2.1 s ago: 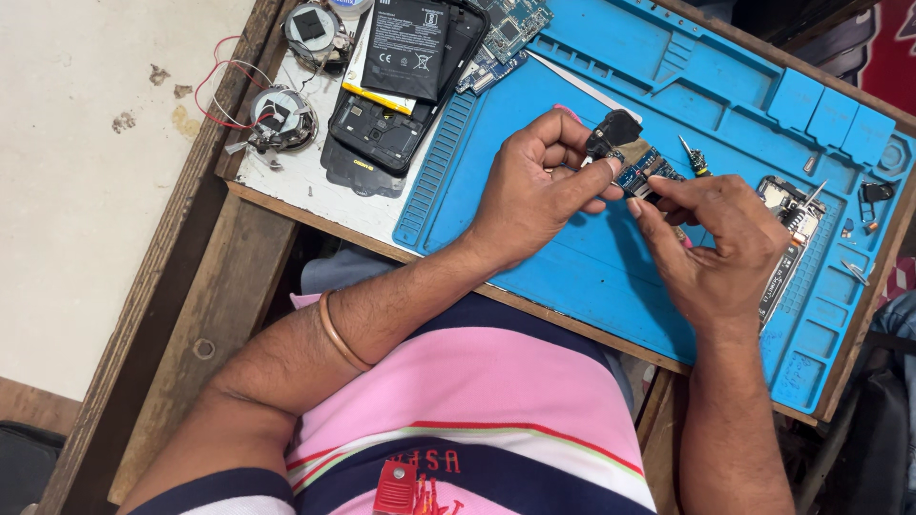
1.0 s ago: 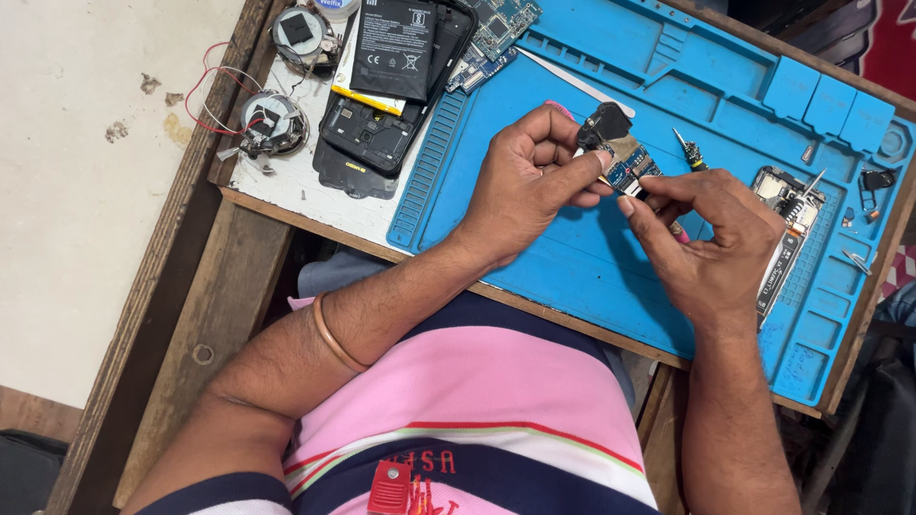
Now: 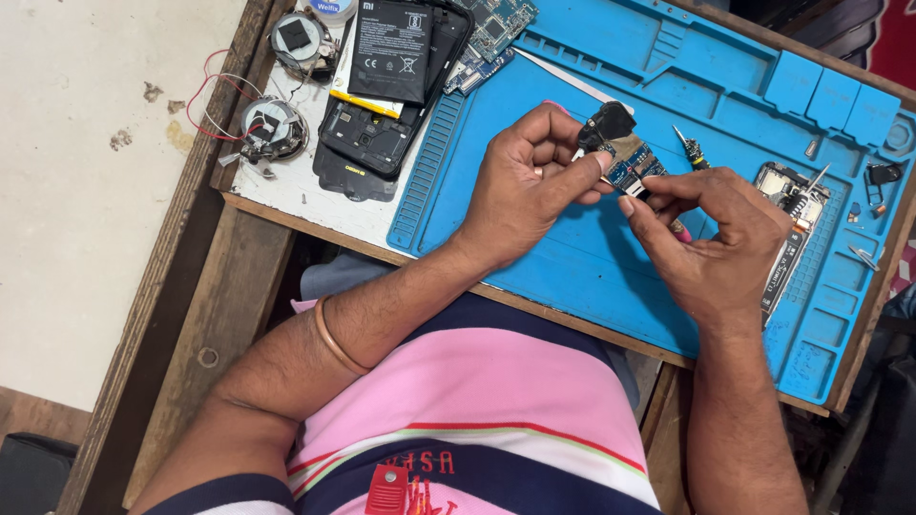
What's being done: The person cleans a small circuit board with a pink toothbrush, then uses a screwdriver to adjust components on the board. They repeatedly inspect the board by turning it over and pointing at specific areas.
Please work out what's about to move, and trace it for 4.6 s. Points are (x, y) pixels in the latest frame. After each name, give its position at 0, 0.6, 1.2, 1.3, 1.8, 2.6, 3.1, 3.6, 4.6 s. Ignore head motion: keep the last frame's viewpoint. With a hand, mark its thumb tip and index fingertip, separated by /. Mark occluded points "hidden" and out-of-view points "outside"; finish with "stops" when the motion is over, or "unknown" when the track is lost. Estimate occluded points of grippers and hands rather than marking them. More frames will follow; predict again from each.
left hand: (601, 156)/(592, 149) (605, 162)/(594, 152) (601, 159)/(589, 153) (603, 161)/(592, 155) (610, 170)/(597, 161) (609, 177)/(597, 166) (597, 155)/(582, 148) stops

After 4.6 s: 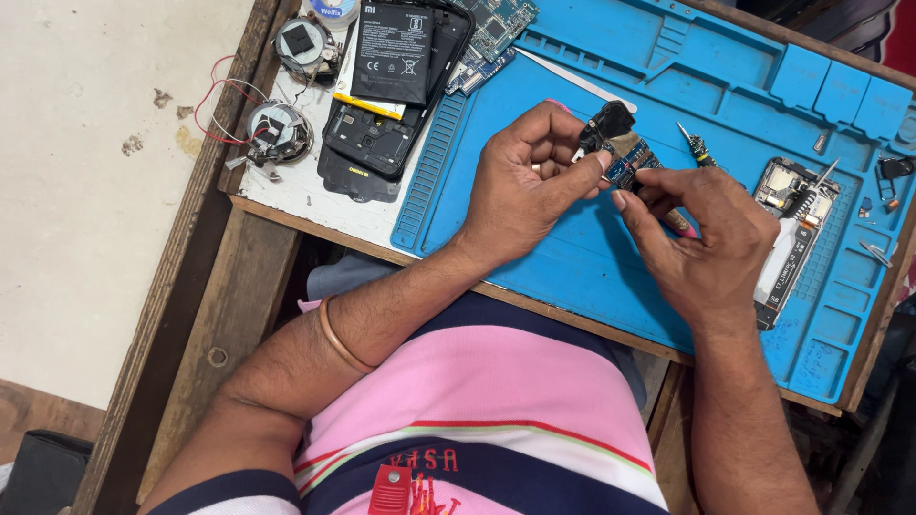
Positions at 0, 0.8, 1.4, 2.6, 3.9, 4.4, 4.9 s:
small blue circuit board: (627, 156) (627, 157) (625, 158) (650, 181) (615, 168) (621, 169) (624, 176)
left hand: (603, 157)/(591, 149) (605, 157)/(592, 150) (600, 154)/(593, 147) (621, 214)/(641, 158) (611, 185)/(630, 138) (613, 185)/(632, 162) (617, 191)/(635, 165)
right hand: (618, 194)/(644, 179) (629, 191)/(644, 190) (623, 201)/(643, 189) (682, 184)/(720, 164) (625, 200)/(635, 176) (620, 199)/(637, 180) (639, 188)/(647, 181)

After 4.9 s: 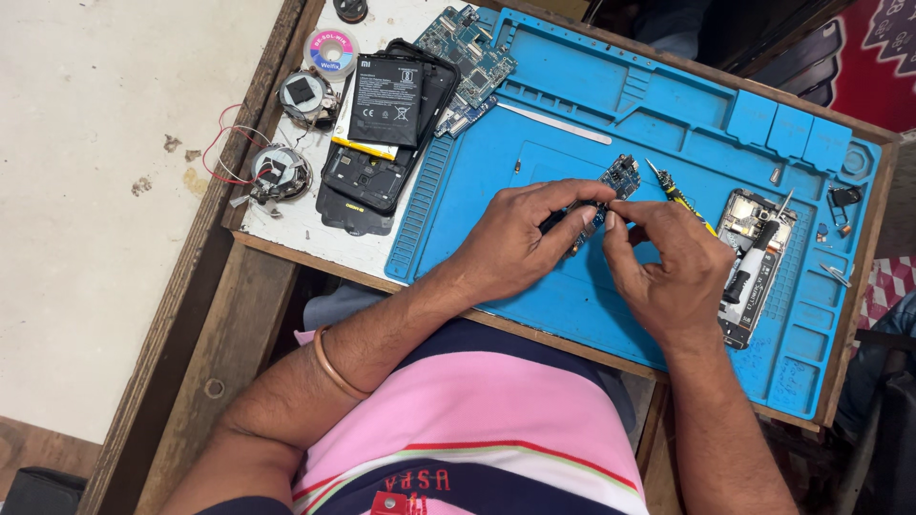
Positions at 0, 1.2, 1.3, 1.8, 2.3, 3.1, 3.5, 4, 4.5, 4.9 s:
small blue circuit board: (597, 205) (588, 206) (589, 209) (586, 233) (581, 242) (579, 245) (580, 245) (585, 242) (587, 243) (592, 188)
tiny silver metal connector: (604, 209) (611, 215) (610, 215) (606, 216) (603, 228) (603, 233) (604, 233) (612, 228) (611, 230) (619, 223)
left hand: (591, 218)/(606, 195) (607, 237)/(607, 201) (599, 235)/(599, 211) (594, 218)/(602, 219) (596, 222)/(601, 230) (595, 227)/(595, 237) (598, 228)/(599, 237) (599, 223)/(610, 225) (596, 231)/(612, 225) (589, 222)/(593, 151)
right hand: (611, 215)/(618, 208) (615, 216)/(625, 208) (614, 219)/(625, 209) (610, 228)/(617, 209) (610, 236)/(615, 224) (605, 240)/(614, 234) (598, 241)/(614, 239) (612, 233)/(628, 212) (608, 248)/(620, 219) (639, 234)/(655, 213)

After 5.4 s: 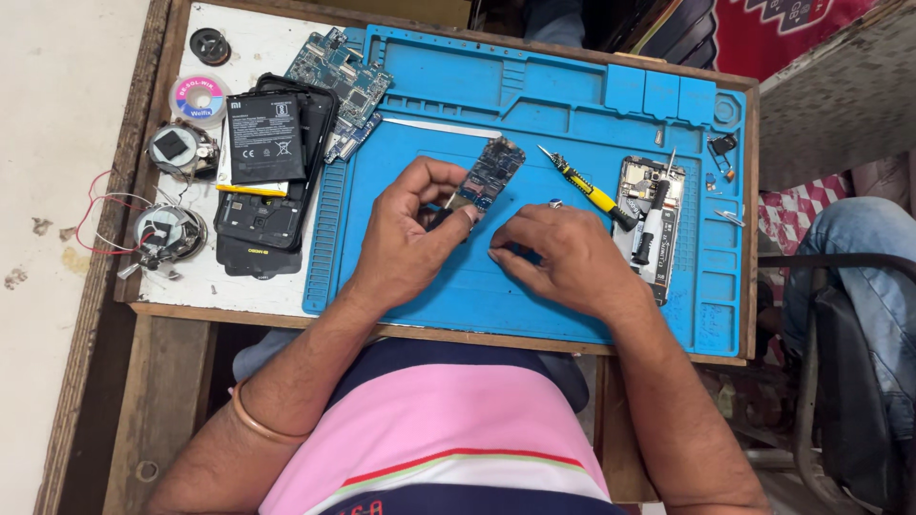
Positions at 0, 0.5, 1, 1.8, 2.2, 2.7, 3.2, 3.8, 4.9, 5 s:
left hand: (476, 209)/(473, 179) (474, 208)/(479, 163) (477, 214)/(482, 167) (473, 212)/(483, 175) (473, 209)/(484, 174) (466, 203)/(481, 178) (466, 205)/(481, 180) (467, 204)/(474, 168) (483, 220)/(486, 163) (482, 221)/(484, 165)
right hand: (495, 258)/(498, 246) (530, 208)/(532, 176) (522, 210)/(527, 175) (507, 215)/(506, 192) (503, 215)/(505, 189) (502, 217)/(495, 199) (499, 221)/(495, 204) (508, 211)/(498, 187) (508, 204)/(516, 190) (508, 204)/(517, 196)

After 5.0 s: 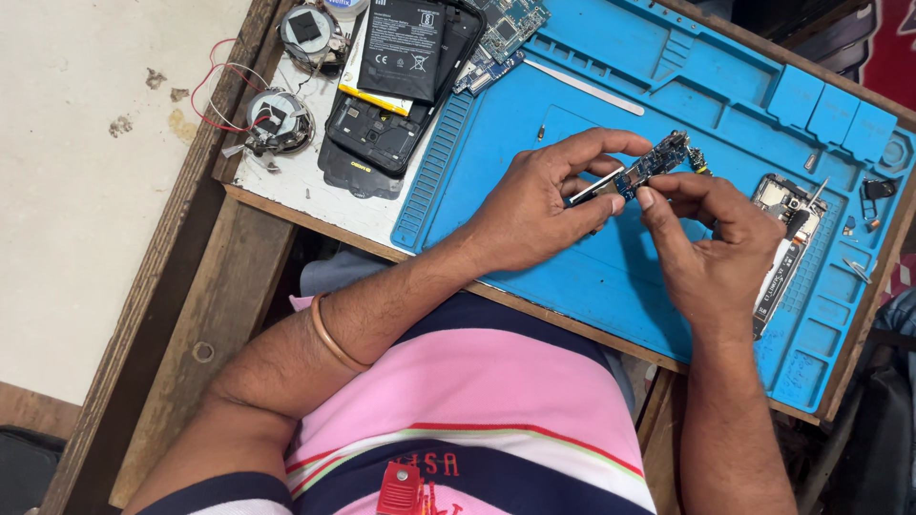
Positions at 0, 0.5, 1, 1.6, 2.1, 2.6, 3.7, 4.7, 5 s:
small blue circuit board: (634, 172) (636, 174) (639, 174) (635, 178) (636, 190) (628, 177) (638, 182) (641, 208) (641, 206)
left hand: (618, 204)/(644, 144) (618, 206)/(645, 147) (628, 196)/(641, 164) (621, 196)/(640, 144) (629, 215)/(652, 162) (619, 185)/(636, 142) (621, 200)/(646, 149) (624, 232)/(656, 152) (624, 226)/(646, 148)
right hand: (646, 194)/(657, 187) (643, 197)/(659, 189) (645, 194)/(705, 166) (646, 200)/(702, 159) (644, 204)/(673, 181) (652, 197)/(682, 145) (653, 201)/(683, 172) (649, 223)/(666, 202) (646, 216)/(659, 203)

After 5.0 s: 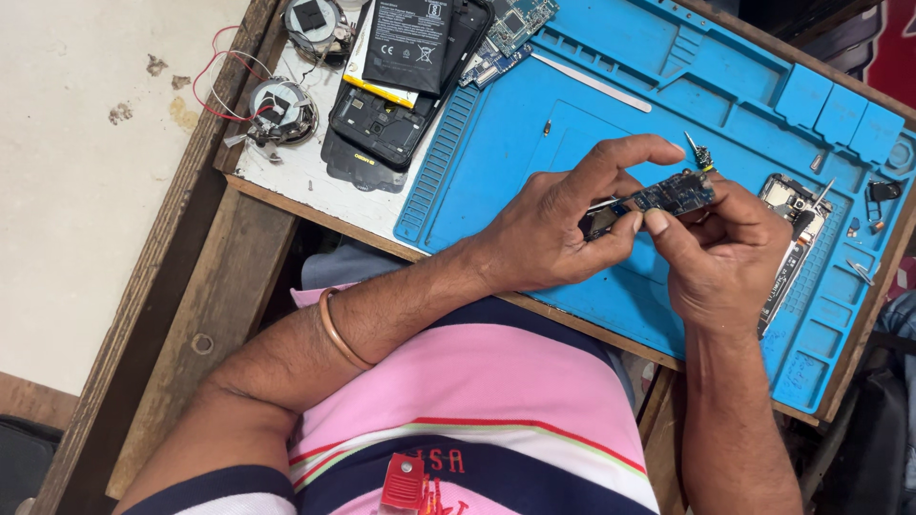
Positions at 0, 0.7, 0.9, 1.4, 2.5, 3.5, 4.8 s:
small blue circuit board: (650, 203) (655, 186) (650, 187) (639, 176) (637, 168) (636, 175) (634, 186)
left hand: (633, 223)/(658, 144) (632, 209)/(651, 120) (632, 208)/(647, 124) (621, 192)/(625, 122) (631, 195)/(637, 127) (629, 200)/(639, 149) (637, 196)/(645, 144)
right hand: (654, 213)/(667, 201) (667, 203)/(680, 184) (661, 208)/(677, 185) (658, 205)/(689, 151) (651, 197)/(666, 187) (648, 194)/(658, 194) (660, 192)/(687, 194)

